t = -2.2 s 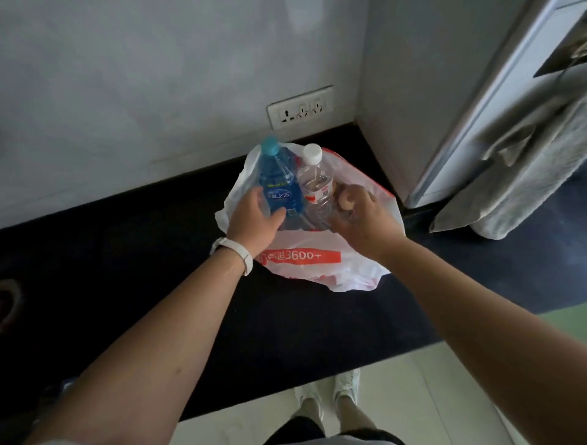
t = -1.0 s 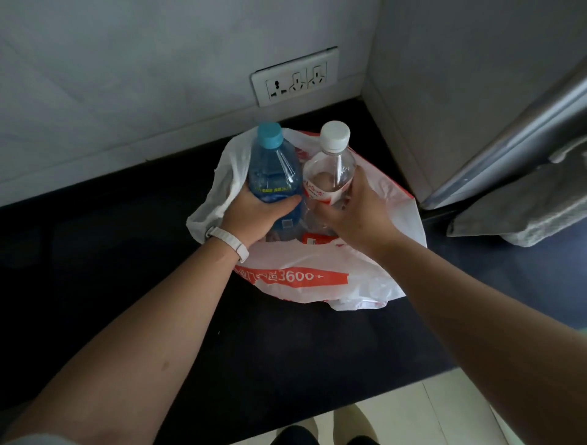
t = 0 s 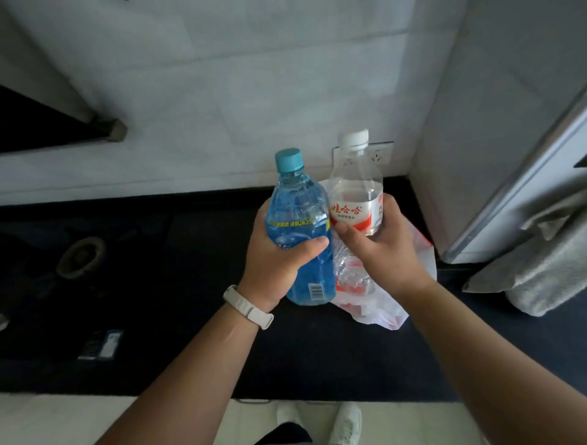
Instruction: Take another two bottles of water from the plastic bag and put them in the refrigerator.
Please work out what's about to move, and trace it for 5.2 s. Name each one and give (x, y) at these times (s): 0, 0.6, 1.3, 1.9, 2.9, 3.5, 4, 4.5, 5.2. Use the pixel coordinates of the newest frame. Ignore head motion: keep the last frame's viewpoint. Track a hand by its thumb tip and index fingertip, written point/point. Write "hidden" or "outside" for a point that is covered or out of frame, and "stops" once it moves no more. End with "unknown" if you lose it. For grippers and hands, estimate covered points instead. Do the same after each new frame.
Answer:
blue bottle with teal cap: (301, 231) (130, 319) outside hidden hidden hidden hidden hidden hidden
clear water bottle with white cap and red-white label: (355, 213) (181, 281) outside outside hidden hidden hidden hidden hidden
left hand: (319, 236)/(302, 206) (156, 318)/(139, 279) outside unknown
right hand: (335, 223)/(354, 198) (163, 300)/(183, 256) outside outside unknown

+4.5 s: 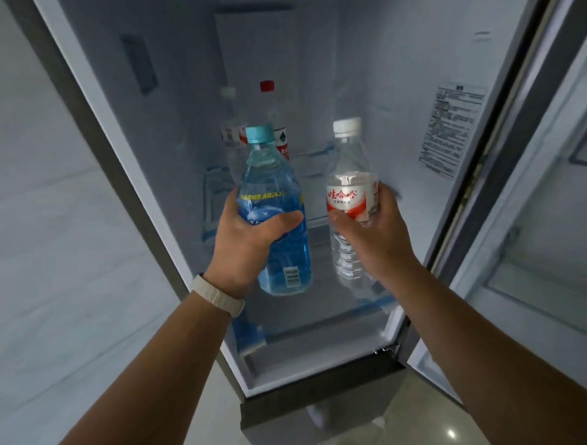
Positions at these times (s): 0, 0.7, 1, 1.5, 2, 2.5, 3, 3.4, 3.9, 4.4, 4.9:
blue bottle with teal cap: (273, 213) (235, 153) (235, 155) (241, 153) (240, 152) (240, 150) (238, 144) (239, 145) stops
clear water bottle with white cap and red-white label: (351, 204) (297, 132) (285, 137) (287, 141) (288, 141) (283, 140) stops
left hand: (296, 217)/(275, 193) (259, 151)/(227, 133) (261, 153)/(225, 140) (268, 150)/(230, 139) (255, 159)/(216, 142) (262, 158)/(210, 144) (265, 155)/(213, 142) (267, 163)/(231, 155) (275, 206)/(261, 194) (271, 260)/(262, 245) (178, 381)/(170, 355)
right hand: (331, 213)/(352, 185) (279, 147)/(303, 124) (269, 152)/(290, 132) (269, 156)/(290, 137) (276, 164)/(288, 144) (274, 162)/(285, 145) (273, 163)/(278, 148) (282, 163)/(294, 143) (306, 197)/(307, 182) (299, 248)/(294, 237) (204, 350)/(200, 322)

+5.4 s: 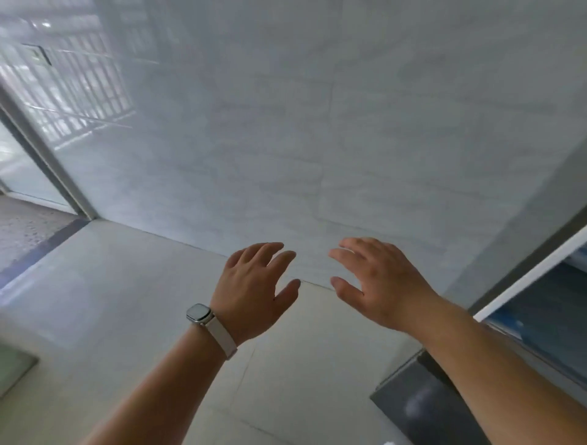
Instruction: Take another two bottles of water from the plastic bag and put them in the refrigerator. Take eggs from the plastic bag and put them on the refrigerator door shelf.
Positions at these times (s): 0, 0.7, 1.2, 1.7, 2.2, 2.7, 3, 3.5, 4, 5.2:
left hand: (296, 280)/(289, 258) outside outside outside unknown
right hand: (334, 277)/(334, 259) outside/(6, 309) outside outside unknown

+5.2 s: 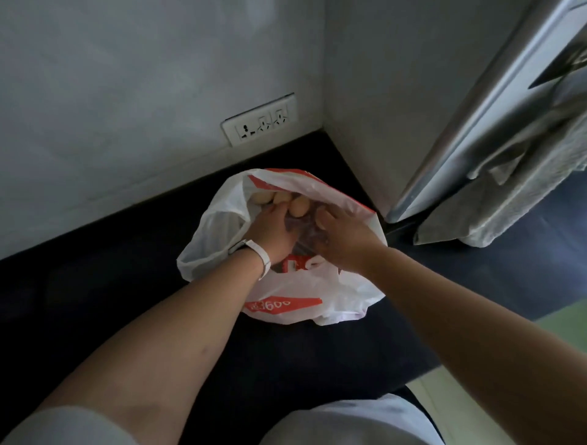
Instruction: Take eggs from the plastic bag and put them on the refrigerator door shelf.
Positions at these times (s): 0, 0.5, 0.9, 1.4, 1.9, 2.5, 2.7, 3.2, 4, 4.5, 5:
brown egg: (299, 206) (306, 209) (311, 212) (303, 217) (288, 238) (256, 268) (252, 290) outside hidden hidden hidden
brown egg: (321, 217) (323, 218) (324, 219) (329, 221) (333, 241) (333, 251) (329, 264) (196, 436) hidden hidden hidden
left hand: (303, 221)/(299, 208) (313, 210)/(311, 197) (317, 219)/(314, 202) (312, 226)/(309, 208) (301, 242)/(304, 236) (278, 265)/(273, 262) (281, 282)/(269, 275) outside unknown
right hand: (307, 234)/(315, 218) (314, 231)/(319, 214) (316, 229)/(319, 205) (313, 230)/(325, 208) (316, 245)/(322, 237) (316, 256)/(312, 252) (310, 275)/(306, 270) outside unknown

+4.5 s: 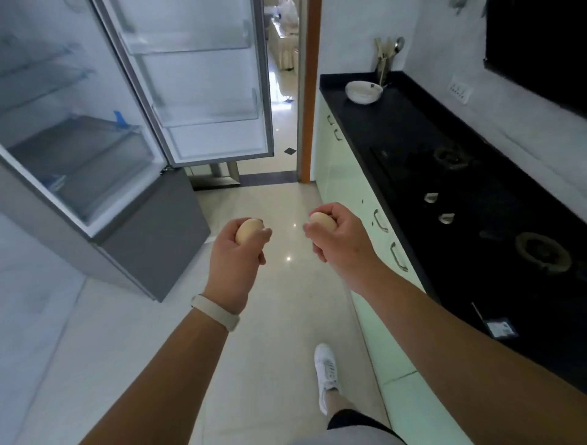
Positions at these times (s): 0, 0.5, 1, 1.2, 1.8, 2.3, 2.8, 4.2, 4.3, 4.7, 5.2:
brown egg: (249, 231) (255, 149) (232, 129) (217, 127) (165, 107) (172, 99) (173, 89) (189, 119) (189, 119) (186, 112) (183, 112)
brown egg: (322, 223) (305, 144) (278, 122) (262, 118) (206, 96) (205, 89) (198, 86) (200, 112) (200, 112) (202, 110) (206, 109)
left hand: (264, 229)/(262, 223) (270, 139)/(265, 143) (245, 119)/(241, 120) (228, 118)/(225, 118) (169, 97)/(169, 99) (175, 87)/(177, 94) (176, 80)/(176, 80) (190, 116)/(188, 117) (190, 116)/(188, 117) (185, 104)/(183, 112) (190, 91)/(195, 92)
right hand: (305, 227)/(308, 220) (294, 141)/(296, 137) (270, 119)/(270, 116) (253, 116)/(254, 113) (195, 93)/(195, 91) (197, 84)/(197, 83) (193, 82)/(191, 81) (195, 109)/(200, 111) (196, 110)/(200, 111) (196, 103)/(201, 108) (200, 95)/(207, 96)

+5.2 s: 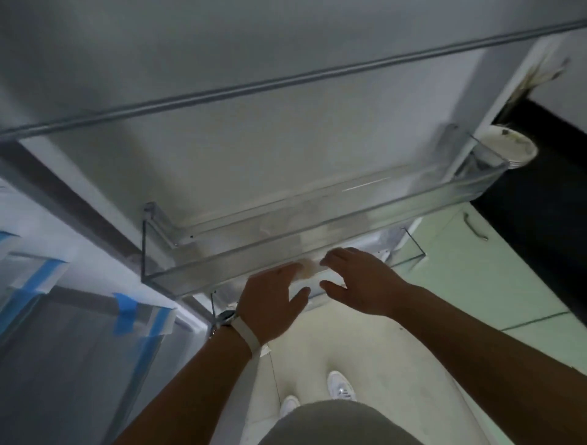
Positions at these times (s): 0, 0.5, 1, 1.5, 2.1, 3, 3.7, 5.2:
left hand: (308, 289)/(304, 271) (377, 336)/(379, 307) outside unknown
right hand: (323, 286)/(323, 267) (390, 340)/(398, 312) outside unknown

